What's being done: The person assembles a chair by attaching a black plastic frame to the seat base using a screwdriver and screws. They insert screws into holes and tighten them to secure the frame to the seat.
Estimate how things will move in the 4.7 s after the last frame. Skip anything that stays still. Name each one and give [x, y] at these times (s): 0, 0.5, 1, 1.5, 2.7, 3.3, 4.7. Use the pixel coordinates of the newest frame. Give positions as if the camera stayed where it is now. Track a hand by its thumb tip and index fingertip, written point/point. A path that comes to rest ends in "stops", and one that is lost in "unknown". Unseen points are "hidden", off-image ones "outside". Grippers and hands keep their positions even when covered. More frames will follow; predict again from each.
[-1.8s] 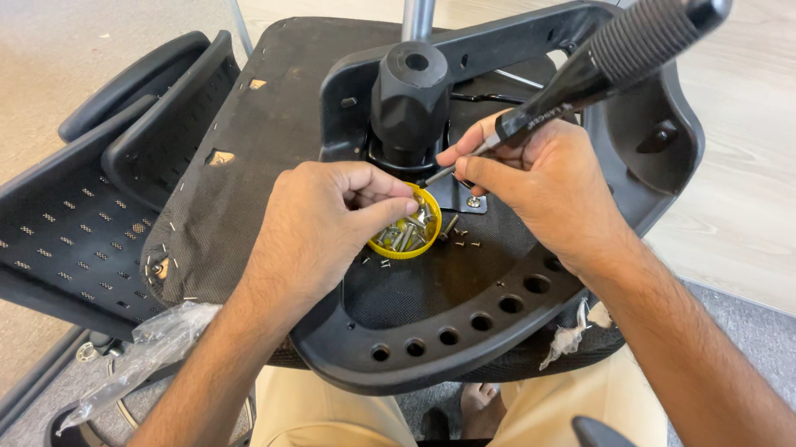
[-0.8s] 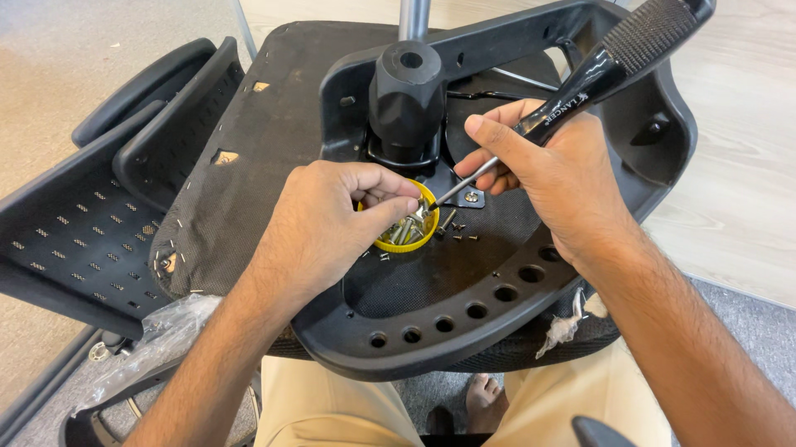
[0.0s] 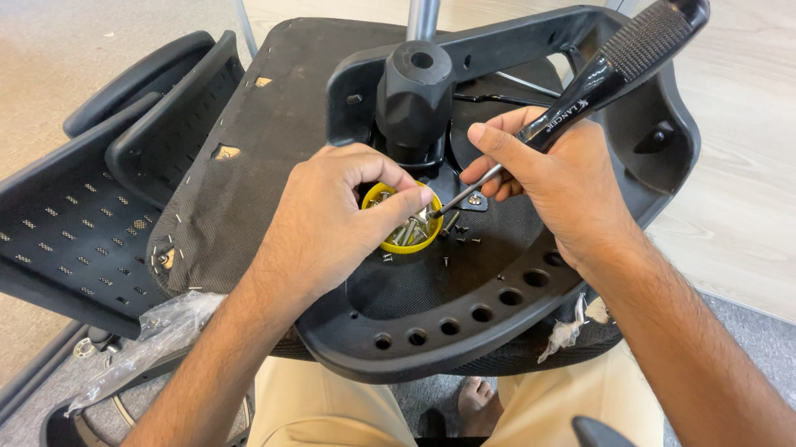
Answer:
large black-handled screwdriver: [577, 104] [576, 102] [576, 108] [575, 106] [395, 14] [438, 34] [375, 21]
small silver screw: [430, 215] [434, 219] [435, 221] [441, 217] [348, 142] [375, 170] hidden
left hand: [425, 198]/[406, 197] [377, 177]/[334, 131] [367, 179]/[326, 137] [368, 172]/[361, 141] [348, 145]/[362, 147] [370, 180]/[348, 144] [349, 142]/[352, 117]
right hand: [480, 132]/[480, 139] [479, 134]/[478, 146] [481, 133]/[478, 143] [484, 131]/[482, 139] [370, 41]/[385, 12] [404, 60]/[419, 32] [349, 42]/[356, 34]

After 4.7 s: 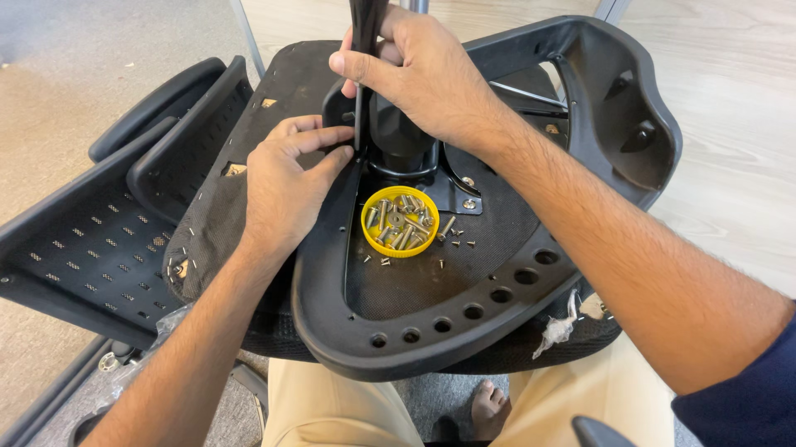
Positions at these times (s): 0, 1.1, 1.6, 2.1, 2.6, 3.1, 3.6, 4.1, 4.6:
large black-handled screwdriver: [364, 43] [359, 36] [355, 37] [345, 40] [356, 49] [353, 48] [364, 48] [365, 18] [362, 13]
left hand: [347, 155]/[348, 132] [371, 183]/[312, 111] [366, 186]/[322, 136] [365, 185]/[321, 142] [366, 185]/[324, 141] [366, 186]/[324, 141] [367, 185]/[324, 140] [361, 183]/[319, 142] [362, 187]/[319, 145]
right hand: [341, 64]/[349, 56] [330, 55]/[341, 45] [328, 65]/[352, 56] [333, 63]/[334, 51] [338, 56]/[331, 43] [335, 65]/[344, 49] [339, 62]/[348, 58] [345, 56]/[345, 32] [352, 59]/[345, 26]

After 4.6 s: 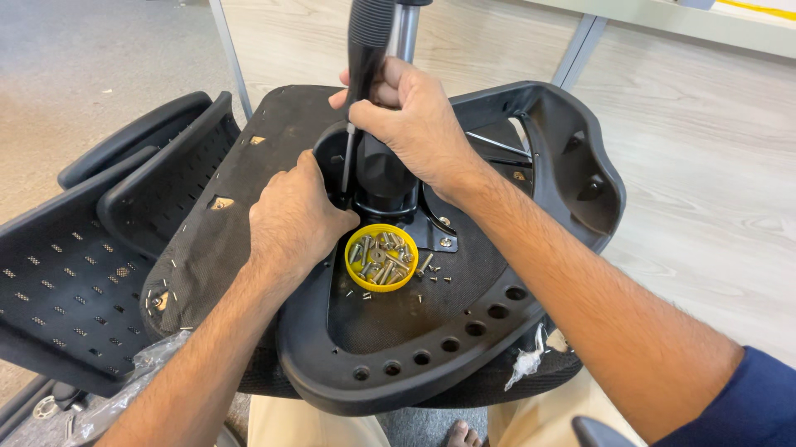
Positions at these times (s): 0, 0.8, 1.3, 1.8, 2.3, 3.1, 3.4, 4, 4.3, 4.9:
large black-handled screwdriver: [362, 72] [355, 79] [355, 81] [356, 80] [355, 77] [353, 78] [368, 76] [447, 97] [514, 143] [539, 167]
left hand: [353, 222]/[313, 181] [352, 224]/[314, 181] [352, 224]/[312, 182] [351, 223]/[313, 180] [350, 222]/[310, 179] [350, 223]/[311, 180] [351, 209]/[305, 153] [348, 201]/[338, 194] stops
right hand: [352, 110]/[346, 81] [335, 115]/[342, 83] [346, 113]/[350, 73] [352, 111]/[343, 81] [348, 111]/[342, 75] [349, 111]/[343, 88] [361, 107]/[355, 72] [443, 93]/[443, 77] [473, 168]/[482, 133] [510, 184]/[520, 158]

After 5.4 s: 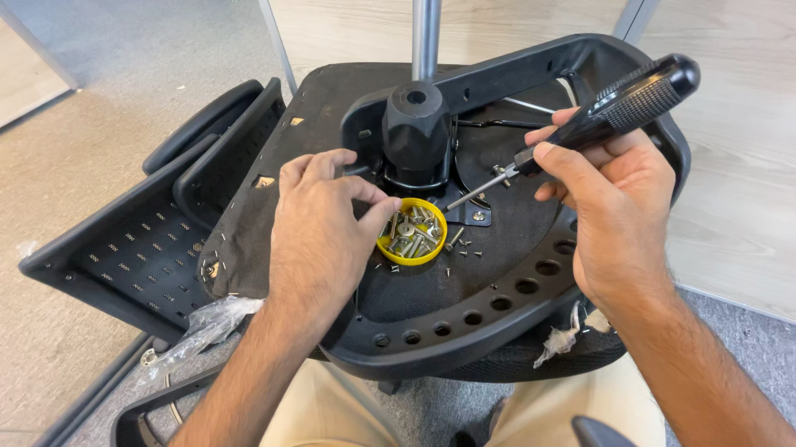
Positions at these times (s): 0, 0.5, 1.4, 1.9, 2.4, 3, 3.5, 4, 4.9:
large black-handled screwdriver: [578, 130] [584, 130] [621, 115] [752, 75] [774, 78] [775, 74] [736, 101] [708, 130] [657, 141]
black plastic frame with holes: [488, 322] [488, 322] [519, 294] [539, 284] [435, 321] [357, 295] [309, 263] [329, 279] [346, 300]
black upturned chair seat: [377, 215] [377, 215] [411, 197] [434, 205] [436, 214] [440, 212] [444, 207] stops
left hand: [396, 207]/[380, 204] [415, 205]/[412, 201] [437, 377]/[448, 283] [511, 316]/[476, 248] [582, 346]/[531, 240] [494, 361]/[495, 245] [377, 364]/[422, 263] [554, 221]/[551, 184] [542, 253]/[549, 243]
right hand: [549, 150]/[558, 124] [557, 147]/[565, 121] [589, 136]/[598, 101] [766, 81]/[776, 55] outside outside [774, 100]/[767, 87] [698, 139]/[708, 99] [608, 195]/[613, 164]

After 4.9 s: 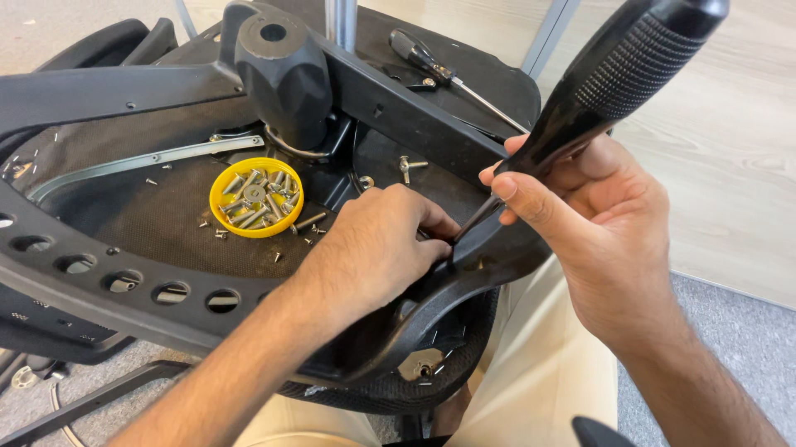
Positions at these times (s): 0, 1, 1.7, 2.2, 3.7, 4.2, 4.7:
large black-handled screwdriver: [566, 124] [568, 132] [571, 141] [585, 150] [576, 122] [570, 115] [575, 125]
black plastic frame with holes: [199, 310] [232, 333] [235, 326] [177, 317] stops
left hand: [445, 249]/[455, 237] [454, 253]/[447, 240] [456, 249]/[450, 234] [441, 243]/[447, 230] [461, 234]/[461, 223] [455, 228]/[460, 220] [444, 213]/[455, 202]
right hand: [510, 187]/[520, 149] [477, 210]/[493, 188] [482, 216]/[490, 208] [476, 208]/[474, 205] [489, 201]/[484, 190] [497, 202]/[488, 190] [493, 212]/[479, 201]

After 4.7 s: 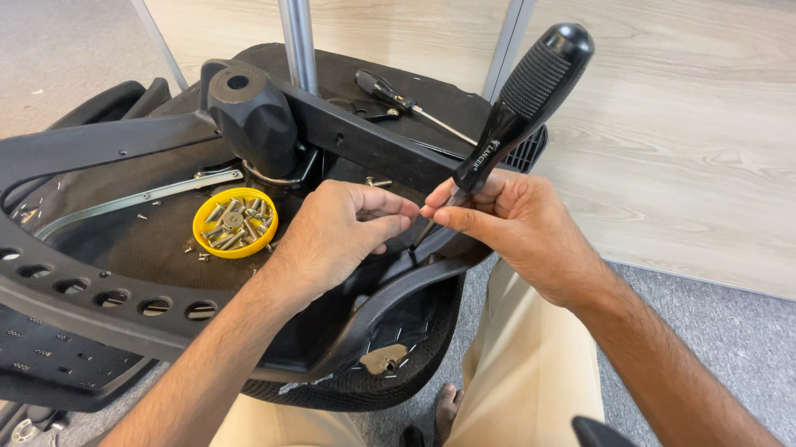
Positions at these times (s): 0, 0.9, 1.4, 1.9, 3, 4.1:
large black-handled screwdriver: [500, 137] [504, 141] [499, 136] [496, 134] [483, 128] [478, 127]
left hand: [406, 222]/[417, 211] [419, 227]/[429, 219] [424, 236]/[430, 222] stops

